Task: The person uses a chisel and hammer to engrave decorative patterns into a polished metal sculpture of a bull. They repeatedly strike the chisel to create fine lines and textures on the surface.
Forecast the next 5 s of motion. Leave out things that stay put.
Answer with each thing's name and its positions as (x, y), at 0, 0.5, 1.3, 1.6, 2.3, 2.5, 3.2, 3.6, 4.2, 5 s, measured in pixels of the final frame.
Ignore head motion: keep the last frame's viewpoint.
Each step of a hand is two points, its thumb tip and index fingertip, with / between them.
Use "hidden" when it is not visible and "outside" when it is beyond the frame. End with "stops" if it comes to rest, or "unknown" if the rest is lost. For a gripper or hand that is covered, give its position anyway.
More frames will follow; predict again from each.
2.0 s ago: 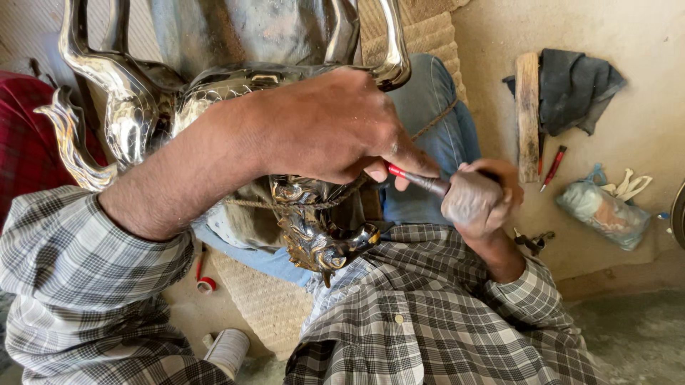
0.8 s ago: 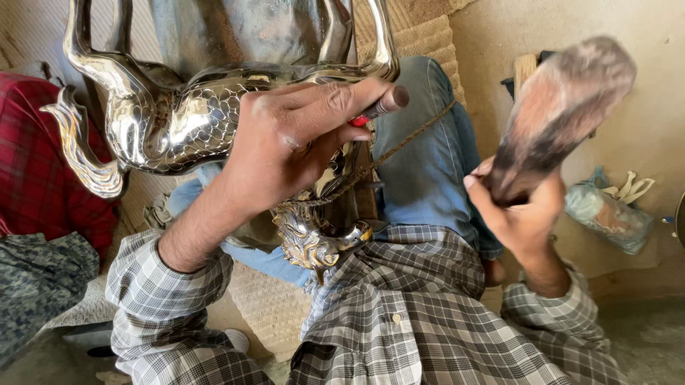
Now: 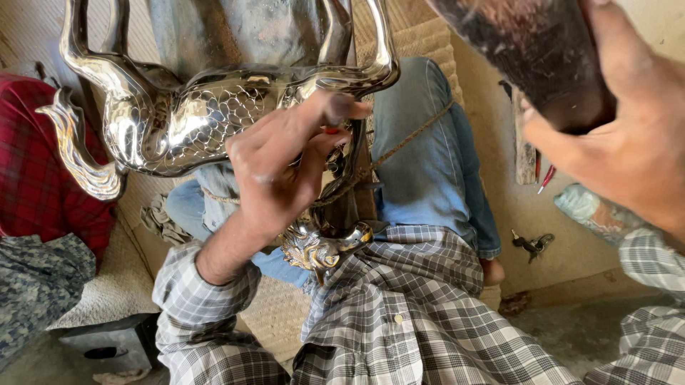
small metal chisel with red band: (336, 121) (325, 128) (310, 137) (306, 138) (328, 112) (333, 121) (354, 118) (380, 112) (398, 143) (405, 183)
dark wooden mallet stick: (530, 48) (417, 76) (390, 68) (425, 84) (487, 52) (598, 64) (455, 90) (544, 90) (586, 164) (550, 236)
left hand: (340, 121)/(344, 93) (336, 126)/(331, 90) (319, 133)/(300, 132) (309, 138)/(271, 118) (336, 117)/(334, 87) (335, 123)/(338, 105) (351, 122)/(362, 86) (356, 126)/(386, 96) (349, 150)/(419, 123) (379, 181)/(424, 179)
right hand: (539, 115)/(555, 70) (543, 121)/(521, 77) (555, 80)/(472, 48) (522, 93)/(455, 37) (531, 109)/(545, 24) (518, 114)/(536, 84) (507, 129)/(523, 71) (491, 146)/(539, 84) (499, 169)/(604, 162) (456, 182)/(480, 175)

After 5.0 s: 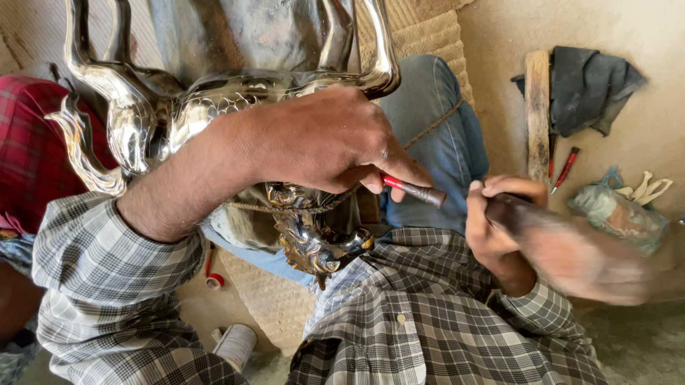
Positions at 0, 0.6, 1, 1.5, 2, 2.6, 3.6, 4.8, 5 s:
small metal chisel with red band: (410, 189) (365, 118) (360, 117) (350, 126) (323, 124) (340, 124) (411, 161) (420, 209) (419, 208)
dark wooden mallet stick: (562, 246) (540, 228) (542, 105) (476, 83) (472, 64) (486, 64) (602, 139) (602, 281) (490, 223)
left hand: (384, 186)/(429, 186) (360, 129)/(370, 97) (353, 130)/(362, 90) (340, 140)/(348, 103) (337, 131)/(315, 102) (347, 138)/(331, 106) (377, 172)/(431, 146) (383, 203)/(440, 205) (383, 203)/(437, 212)
right hand: (465, 188)/(489, 181) (449, 202)/(469, 189) (480, 188)/(517, 158) (515, 139)/(560, 75) (533, 126)/(544, 41) (550, 133)/(546, 53) (507, 190)/(590, 150) (528, 210)/(594, 234) (485, 210)/(525, 227)

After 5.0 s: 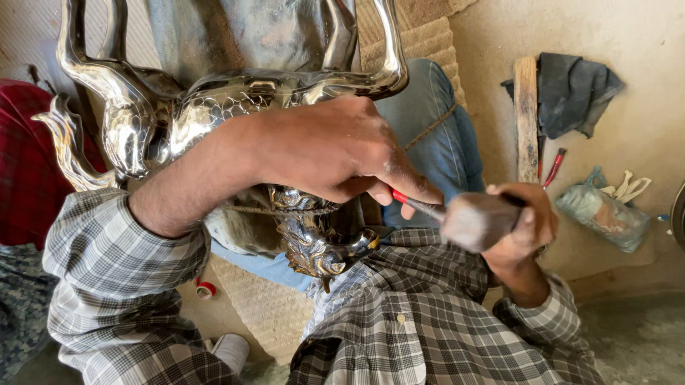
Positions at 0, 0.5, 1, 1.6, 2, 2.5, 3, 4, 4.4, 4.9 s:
small metal chisel with red band: (417, 204) (384, 133) (396, 141) (368, 132) (345, 137) (347, 130) (362, 139) (422, 160) (421, 179) (422, 206)
dark wooden mallet stick: (484, 219) (507, 140) (598, 211) (550, 100) (616, 86) (481, 90) (615, 98) (556, 158) (493, 184) (568, 263)
left hand: (382, 200)/(435, 209) (379, 142)/(405, 100) (375, 161)/(414, 120) (358, 131)/(377, 107) (348, 142)/(347, 118) (351, 129)/(344, 112) (364, 142)/(361, 115) (381, 169)/(448, 143) (389, 170)/(443, 170) (393, 197)/(449, 204)
right hand: (479, 206)/(518, 222) (445, 196)/(472, 175) (527, 200)/(659, 194) (525, 145)/(550, 91) (538, 138)/(566, 64) (541, 137)/(550, 79) (563, 143)/(617, 108) (503, 185)/(557, 157) (479, 196)/(498, 192) (494, 196)/(509, 202)

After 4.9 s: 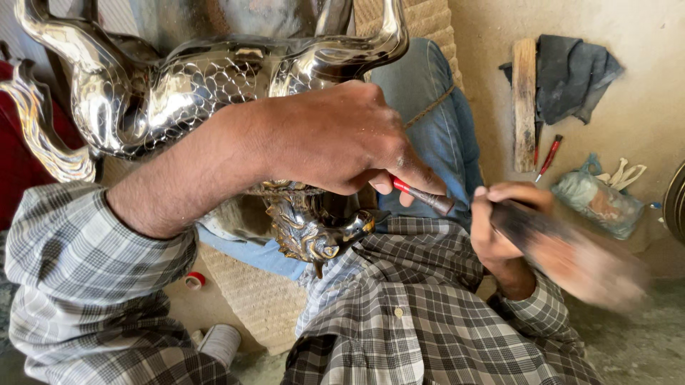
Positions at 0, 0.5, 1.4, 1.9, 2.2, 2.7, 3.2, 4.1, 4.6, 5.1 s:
small metal chisel with red band: (418, 194) (418, 129) (422, 167) (413, 137) (412, 147) (416, 170) (413, 188) (405, 155) (352, 137) (353, 148)
dark wooden mallet stick: (562, 251) (539, 202) (587, 212) (538, 159) (597, 211) (512, 182) (599, 250) (622, 187) (651, 65) (466, 109)
left hand: (389, 184)/(447, 191) (397, 152)/(447, 105) (376, 161)/(452, 158) (390, 156)/(443, 116) (382, 159)/(435, 125) (363, 154)/(440, 156) (374, 180)/(439, 178) (364, 161)/(419, 139) (361, 144)/(363, 115) (360, 148)/(363, 126)
right hand: (490, 185)/(505, 190) (451, 189)/(490, 180) (492, 196)/(527, 197) (491, 188)/(534, 170) (507, 198)/(613, 195) (489, 193)/(550, 176) (499, 208)/(530, 202) (537, 180)/(639, 159) (573, 132)/(588, 133) (572, 147)/(557, 133)

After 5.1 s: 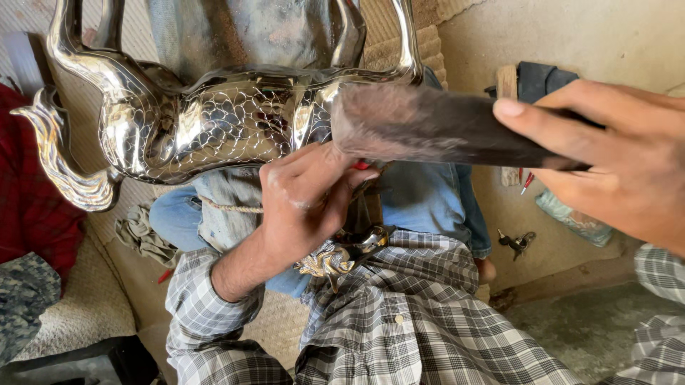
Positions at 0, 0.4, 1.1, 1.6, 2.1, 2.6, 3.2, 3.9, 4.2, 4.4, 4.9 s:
small metal chisel with red band: (360, 164) (347, 163) (312, 176) hidden hidden hidden (384, 157) (400, 164) (401, 169) (404, 174) (381, 164)
dark wooden mallet stick: (460, 126) (443, 124) (421, 108) (408, 155) (375, 126) (380, 132) (497, 147) (611, 225) (609, 215) (607, 214) (491, 151)
left hand: (365, 163)/(371, 143) (355, 164)/(339, 162) (339, 179)/(300, 174) (334, 198)/(284, 172) (338, 190)/(300, 170) (335, 190)/(304, 168) (362, 152)/(393, 135) (358, 163)/(418, 146) (357, 167)/(420, 149) (359, 170)/(423, 154) (342, 165)/(383, 152)
right hand: (557, 162)/(544, 150) (546, 144)/(484, 98) (557, 115)/(461, 100) (530, 147)/(425, 136) (521, 136)/(449, 99) (527, 146)/(469, 101) (526, 177)/(553, 129) (549, 199)/(655, 200) (540, 196)/(640, 188) (530, 188)/(588, 178) (530, 164)/(555, 145)

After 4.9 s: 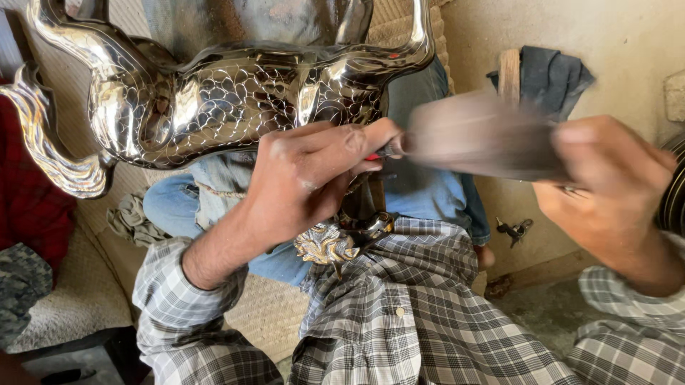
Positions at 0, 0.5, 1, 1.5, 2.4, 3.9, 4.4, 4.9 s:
small metal chisel with red band: (381, 153) (346, 153) (340, 146) (334, 140) (369, 130) (415, 163) (354, 139) (314, 132)
dark wooden mallet stick: (492, 139) (653, 71) (408, 98) (478, 45) (492, 99) (613, 179) (471, 104) (464, 67)
left hand: (340, 155)/(383, 140) (356, 153)/(360, 127) (342, 160)/(321, 157) (351, 151)/(330, 126) (366, 136)/(383, 107) (349, 150)/(417, 143) (357, 143)/(354, 116) (341, 137)/(302, 120)
right hand: (532, 152)/(559, 132) (579, 126)/(588, 128) (540, 135)/(476, 86) (555, 93)/(550, 8) (531, 148)/(547, 90) (532, 156)/(553, 147) (564, 146)/(561, 103) (586, 92)/(557, 45)

